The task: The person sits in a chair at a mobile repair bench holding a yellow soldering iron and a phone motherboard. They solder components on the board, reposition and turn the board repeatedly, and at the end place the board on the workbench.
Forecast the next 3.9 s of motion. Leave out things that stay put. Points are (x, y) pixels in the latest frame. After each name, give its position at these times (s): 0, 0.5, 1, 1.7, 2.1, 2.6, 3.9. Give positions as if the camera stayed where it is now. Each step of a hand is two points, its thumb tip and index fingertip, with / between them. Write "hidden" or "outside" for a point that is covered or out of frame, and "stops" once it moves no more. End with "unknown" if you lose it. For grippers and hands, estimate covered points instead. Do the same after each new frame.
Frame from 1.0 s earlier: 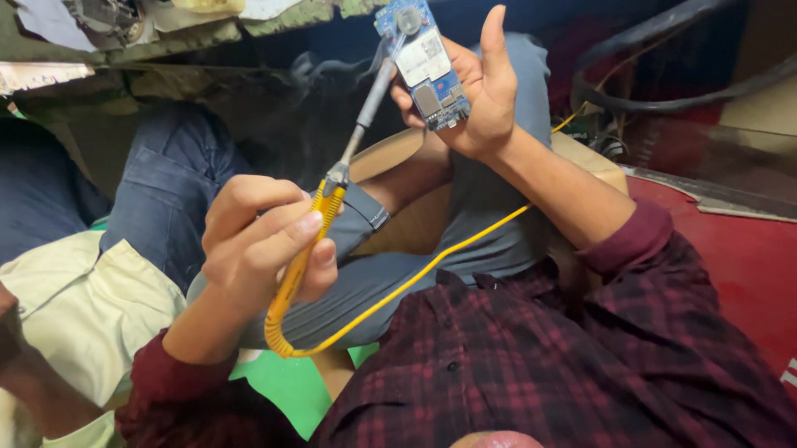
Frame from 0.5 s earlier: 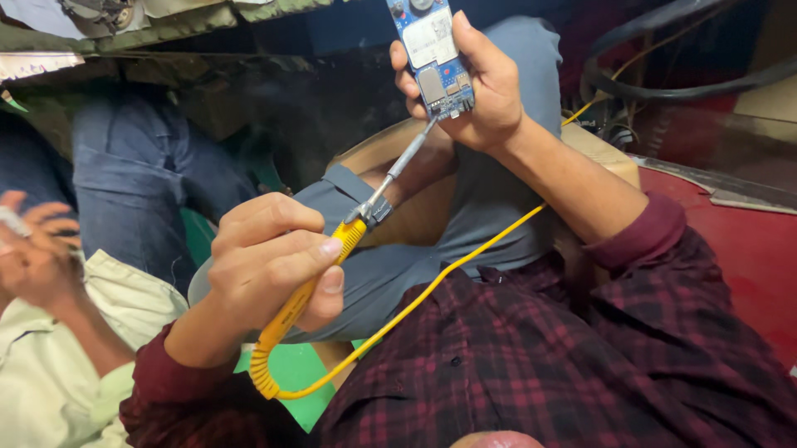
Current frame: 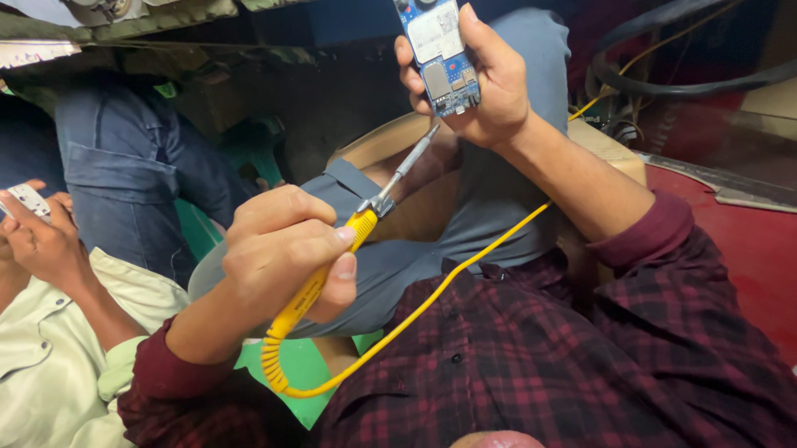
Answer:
yellow soldering iron: (365, 219) (374, 207) (376, 205) (375, 209) (374, 206) (376, 203) (341, 151)
blue phone motherboard: (440, 50) (438, 54) (433, 56) (435, 54) (435, 54) (433, 57) (442, 29)
left hand: (348, 245)/(349, 234) (360, 230)/(361, 223) (361, 228)/(360, 218) (361, 231)/(360, 222) (358, 232)/(359, 222) (361, 226)/(360, 216) (367, 198)/(367, 191)
right hand: (473, 9)/(416, 33) (469, 14)/(415, 37) (468, 18)/(412, 39) (468, 15)/(413, 38) (470, 15)/(415, 38) (467, 18)/(415, 43) (464, 7)/(423, 12)

